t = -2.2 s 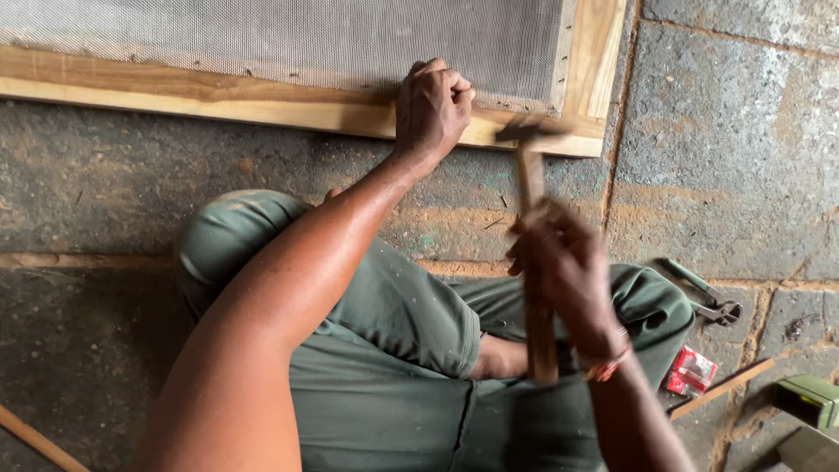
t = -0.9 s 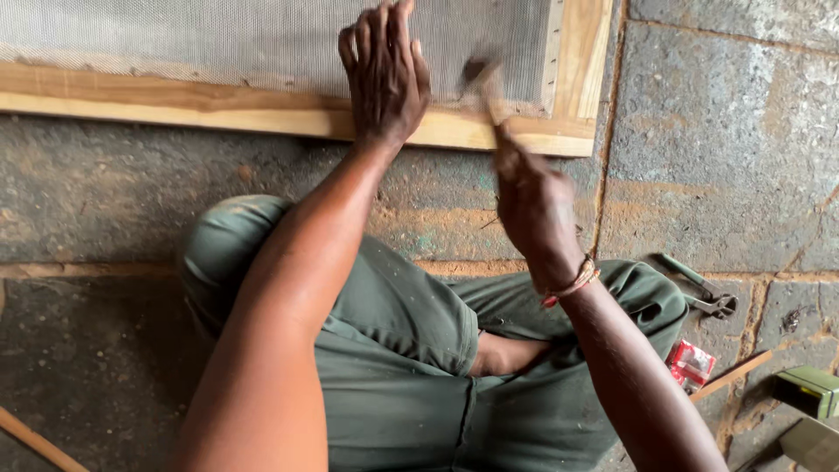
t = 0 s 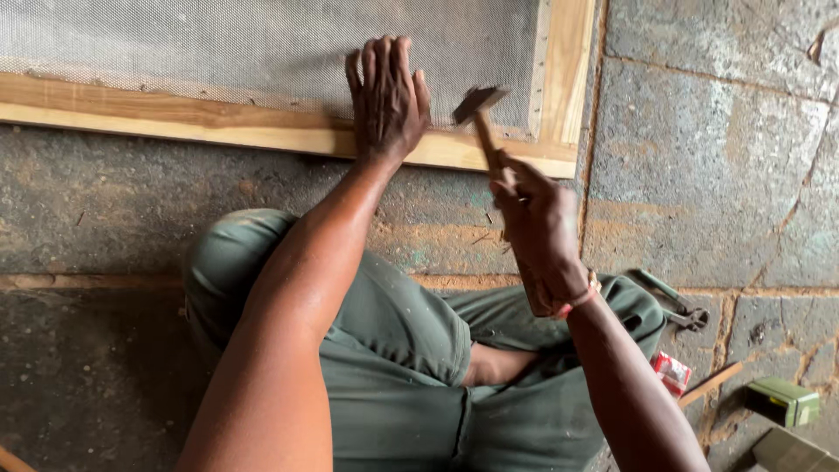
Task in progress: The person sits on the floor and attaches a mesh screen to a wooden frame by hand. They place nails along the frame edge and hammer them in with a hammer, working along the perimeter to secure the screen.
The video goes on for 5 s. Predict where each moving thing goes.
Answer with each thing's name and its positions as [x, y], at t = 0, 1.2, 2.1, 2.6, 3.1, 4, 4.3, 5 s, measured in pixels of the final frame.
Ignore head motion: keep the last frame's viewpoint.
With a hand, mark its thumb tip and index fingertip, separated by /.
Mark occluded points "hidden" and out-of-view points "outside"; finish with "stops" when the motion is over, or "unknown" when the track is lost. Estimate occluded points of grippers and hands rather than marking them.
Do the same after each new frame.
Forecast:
wooden-handled hammer: [505, 186] [510, 167] [495, 195] [493, 192] [460, 283] [470, 289] stops
left hand: [421, 62]/[406, 32] [423, 63]/[408, 30] [418, 59]/[402, 24] [416, 61]/[401, 26] [417, 61]/[402, 32] [438, 82]/[417, 48] [464, 161]/[448, 116] [466, 250]/[431, 211]
right hand: [499, 184]/[505, 154] [506, 184]/[513, 153] [484, 198]/[487, 162] [487, 202]/[492, 170] [462, 279]/[456, 250] [544, 207]/[542, 200] [546, 226]/[543, 219] [545, 252]/[543, 244]

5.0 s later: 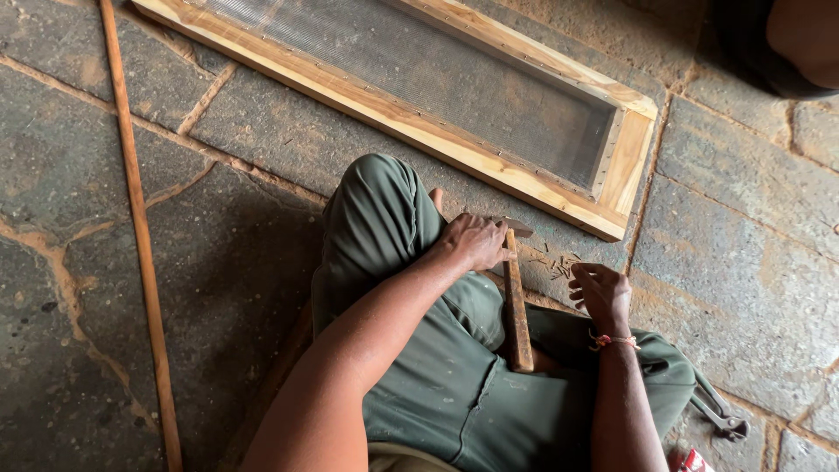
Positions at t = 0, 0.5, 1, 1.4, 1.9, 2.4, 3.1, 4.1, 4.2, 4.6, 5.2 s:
left hand: [513, 256]/[491, 229] [507, 260]/[475, 243] [500, 250]/[471, 243] [482, 239]/[471, 238] [485, 225]/[480, 222] [489, 226]/[487, 223] [495, 228]/[488, 220] [501, 225]/[489, 217] stops
right hand: [575, 266]/[575, 268] [572, 271]/[572, 269] [592, 274]/[590, 266] [601, 275]/[595, 270] [605, 267]/[598, 253] [602, 262]/[593, 252] [597, 257]/[584, 246] [589, 257]/[580, 250] [589, 253]/[582, 245] [591, 254]/[582, 246] [602, 258]/[596, 246]

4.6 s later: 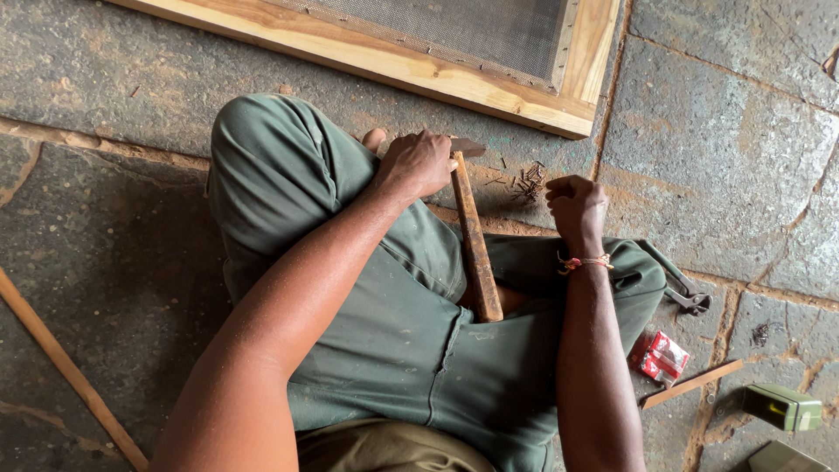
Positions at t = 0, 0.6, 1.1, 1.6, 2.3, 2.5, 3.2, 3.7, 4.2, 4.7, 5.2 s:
right hand: [558, 191]/[548, 182] [570, 194]/[563, 180] [571, 195]/[569, 176] [577, 196]/[572, 175] [565, 194]/[565, 175] [560, 194]/[557, 175] [555, 196]/[555, 180] [552, 194]/[553, 179] [547, 190]/[551, 181] [546, 189]/[550, 182] [575, 187]/[575, 185]

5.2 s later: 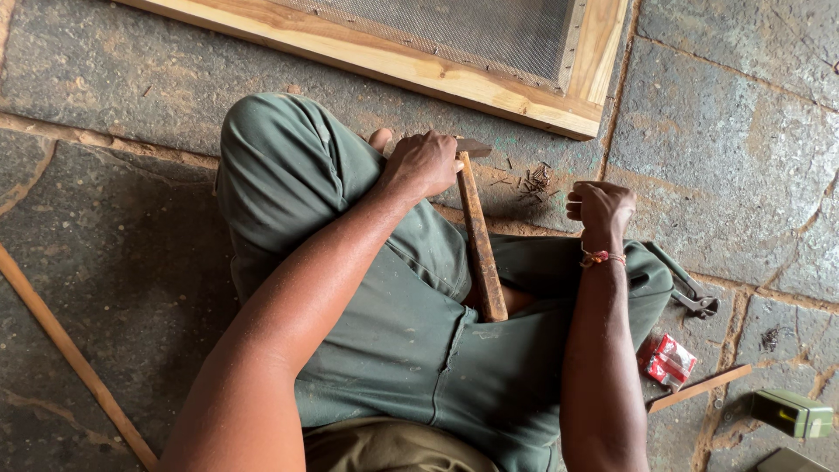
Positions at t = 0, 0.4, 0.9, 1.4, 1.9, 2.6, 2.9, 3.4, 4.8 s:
wooden-handled hammer: [476, 226] [476, 226] [476, 226] [476, 226] [476, 226] [476, 226] [476, 226] [475, 231] [459, 66]
left hand: [461, 169]/[443, 158] [460, 171]/[443, 160] [460, 171]/[445, 160] [461, 167]/[445, 159] [486, 160]/[483, 158] [456, 71]/[448, 85] [397, 61]/[391, 73] [371, 50]/[366, 62] [379, 60]/[372, 33]
right hand: [581, 185]/[581, 183] [556, 191]/[561, 191] [571, 178]/[573, 170] [571, 175]/[567, 170] [529, 167]/[526, 154] [464, 74]/[466, 64] [447, 150]/[452, 136] [450, 194]/[468, 171] [443, 43]/[435, 25]

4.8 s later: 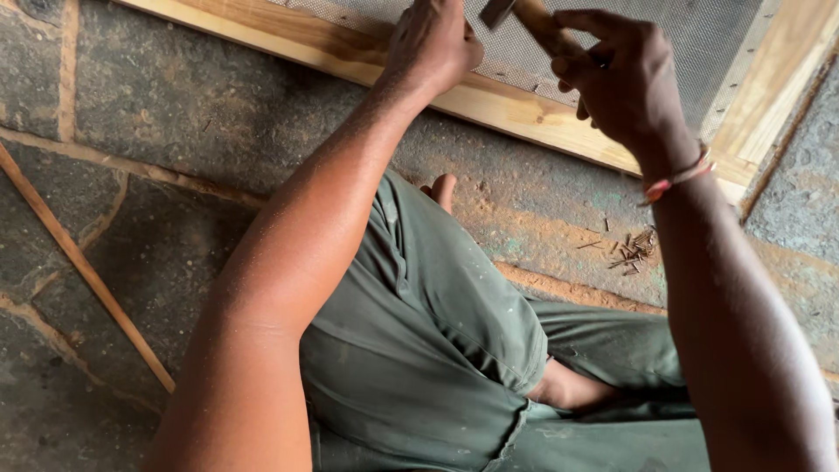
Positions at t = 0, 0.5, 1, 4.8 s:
wooden-handled hammer: [583, 68] [585, 66] [598, 119] [584, 100]
left hand: [465, 39]/[460, 0] [467, 44]/[467, 18] [466, 39]/[468, 40] [432, 11]/[417, 27]
right hand: [564, 50]/[558, 15] [563, 47]/[557, 16] [582, 116]/[588, 74] [546, 112]/[537, 87]

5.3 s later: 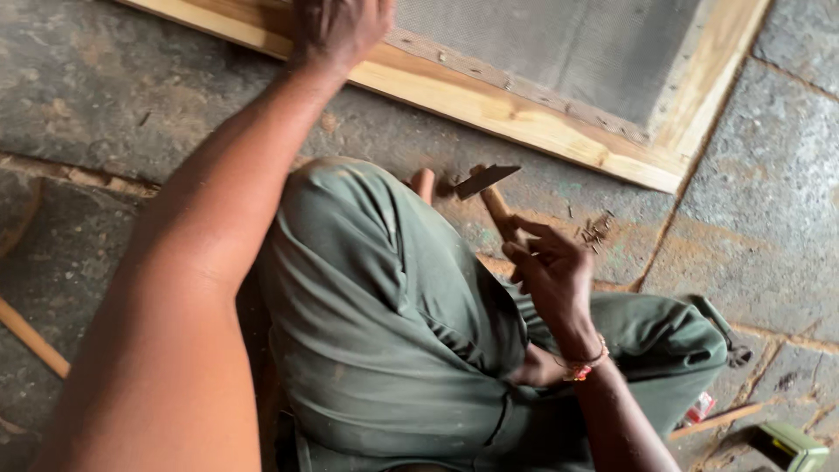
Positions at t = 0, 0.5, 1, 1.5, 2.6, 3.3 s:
wooden-handled hammer: [522, 249] [553, 308] [553, 308] [553, 308] [554, 207] [548, 244]
right hand: [507, 246]/[512, 218] [558, 410]/[545, 364] outside outside [566, 220]/[564, 202] [527, 255]/[536, 234]

